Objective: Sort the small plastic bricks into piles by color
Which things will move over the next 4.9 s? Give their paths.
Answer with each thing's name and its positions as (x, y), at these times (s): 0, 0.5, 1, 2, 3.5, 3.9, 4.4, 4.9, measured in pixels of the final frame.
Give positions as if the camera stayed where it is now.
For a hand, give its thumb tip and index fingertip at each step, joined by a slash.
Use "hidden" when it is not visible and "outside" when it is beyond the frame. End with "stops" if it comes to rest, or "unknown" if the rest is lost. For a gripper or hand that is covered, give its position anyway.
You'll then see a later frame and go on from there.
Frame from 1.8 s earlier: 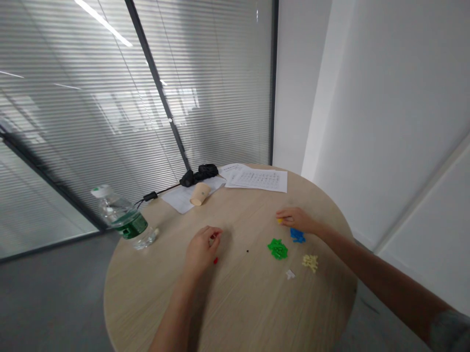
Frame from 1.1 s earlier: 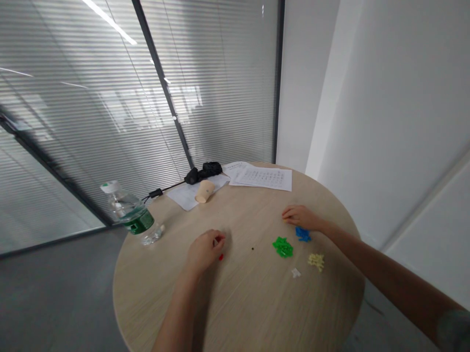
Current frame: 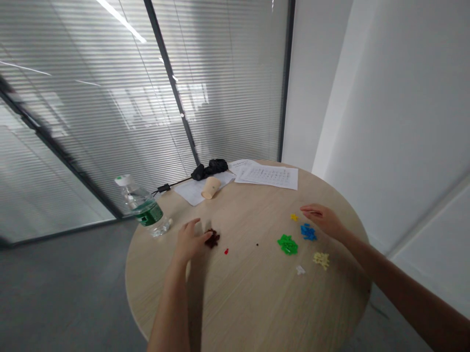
brown bricks: (212, 239) (218, 231) (231, 216) (279, 212) (279, 214) (279, 220) stops
left hand: (209, 231)/(202, 221) (225, 227)/(225, 225) (233, 214)/(238, 213) (286, 215)/(288, 215) (285, 216)/(289, 215) (249, 218)/(253, 217) (221, 256)/(223, 245) (230, 250)/(234, 252)
right hand: (304, 213)/(301, 212) (327, 231)/(322, 229) (327, 234)/(322, 234) (324, 232)/(320, 235) (325, 231)/(320, 233) (315, 229)/(309, 228) (299, 229)/(295, 227) (303, 227)/(297, 226)

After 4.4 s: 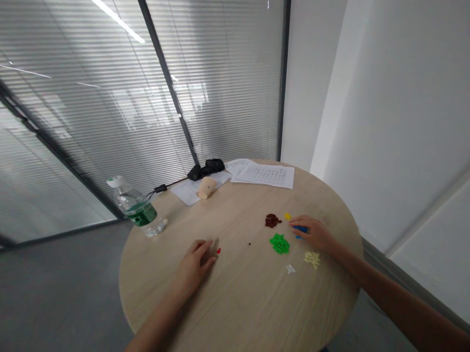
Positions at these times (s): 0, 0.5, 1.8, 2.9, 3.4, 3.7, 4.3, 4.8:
red brick: (218, 251) (222, 251) hidden hidden (294, 250) stops
tiny dark brick: (250, 243) (250, 243) (250, 243) (250, 243) (252, 242) (253, 242) (268, 230) (267, 231)
left hand: (214, 256)/(216, 245) (223, 250)/(227, 251) (317, 288)/(318, 293) (296, 247)/(296, 251) (255, 240)/(259, 236) (250, 243)/(255, 244) (266, 231)/(271, 232) (230, 239)/(228, 223)
right hand: (292, 229)/(289, 227) (296, 226)/(291, 226) (298, 223)/(293, 222) (299, 222)/(293, 222) (300, 220)/(296, 220) (301, 220)/(296, 220) (301, 220)/(296, 220) (258, 250)/(250, 229)

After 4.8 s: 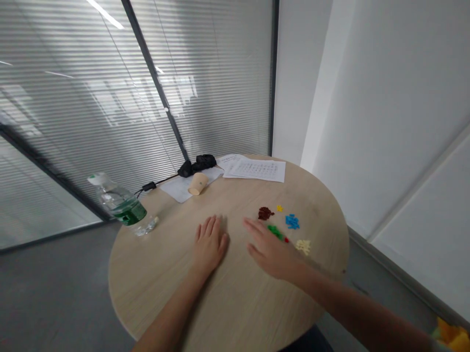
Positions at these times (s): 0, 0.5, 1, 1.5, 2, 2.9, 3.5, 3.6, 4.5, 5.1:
green bricks: (275, 232) (275, 232) (275, 232) (275, 232) (275, 232) (275, 232) (275, 232) (275, 232) (272, 229) (237, 239)
blue bricks: (292, 222) (292, 222) (292, 222) (292, 222) (292, 222) (292, 222) (292, 222) (292, 222) (283, 227) (262, 233)
cream bricks: (303, 246) (303, 246) (303, 246) (303, 246) (303, 246) (303, 246) (303, 246) (303, 246) (274, 251) (254, 253)
red brick: (286, 240) (286, 240) (286, 240) (286, 240) (286, 240) (286, 240) (286, 240) (286, 240) (263, 245) (247, 249)
left hand: (224, 234)/(222, 219) (219, 246)/(214, 231) (227, 253)/(222, 234) (226, 252)/(224, 234) (227, 252)/(224, 235) (227, 252)/(225, 235) (278, 289)/(261, 232) (287, 277)/(269, 224) (281, 247)/(271, 206) (240, 243)/(236, 217)
right hand: (252, 243)/(243, 223) (228, 256)/(234, 232) (230, 255)/(233, 234) (233, 252)/(234, 233) (233, 251)/(233, 233) (234, 251)/(233, 234) (288, 269)/(289, 225) (290, 262)/(290, 220) (273, 240)/(264, 212) (241, 230)/(233, 223)

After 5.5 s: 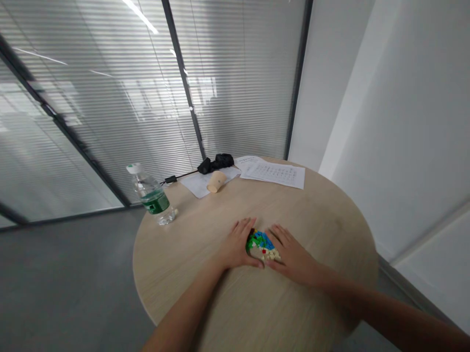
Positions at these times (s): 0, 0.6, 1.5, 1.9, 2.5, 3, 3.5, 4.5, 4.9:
green bricks: (253, 242) (248, 241) (237, 254) (231, 255) (223, 255) (221, 254) (221, 253) (214, 251) (217, 268)
blue bricks: (264, 240) (256, 237) (245, 243) (239, 241) (230, 238) (224, 236) (223, 237) stops
cream bricks: (272, 255) (262, 254) (252, 259) hidden hidden hidden (227, 258) (224, 251) (224, 251)
red brick: (264, 251) (256, 253) (244, 256) hidden hidden hidden hidden hidden hidden
left hand: (262, 272)/(256, 221) (245, 241)/(243, 219) (245, 268)/(237, 225) (233, 247)/(235, 227) (218, 233)/(220, 224) (216, 235)/(221, 225) (237, 267)/(221, 223) (212, 241)/(212, 231) (210, 230)/(217, 225)
right hand: (267, 261)/(265, 233) (258, 231)/(250, 224) (249, 260)/(243, 233) (241, 246)/(228, 237) (228, 239)/(218, 229) (227, 240)/(219, 225) (218, 232)/(216, 225) (228, 254)/(221, 242) (221, 247)/(212, 245)

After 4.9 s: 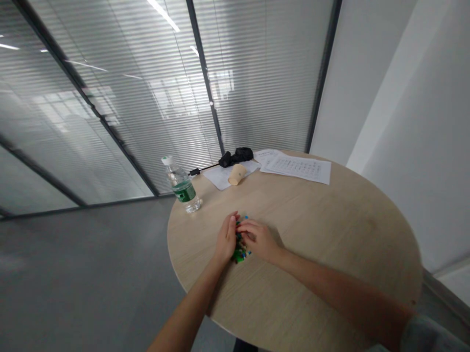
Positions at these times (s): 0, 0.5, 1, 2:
green bricks: (239, 253) (240, 251) (233, 239) (233, 239)
left hand: (232, 218)/(238, 215) (231, 220)/(235, 213) (268, 277)/(279, 252) (277, 245)/(272, 225)
right hand: (243, 236)/(234, 232) (234, 238)/(228, 224) (282, 243)/(276, 226) (284, 244)/(284, 226)

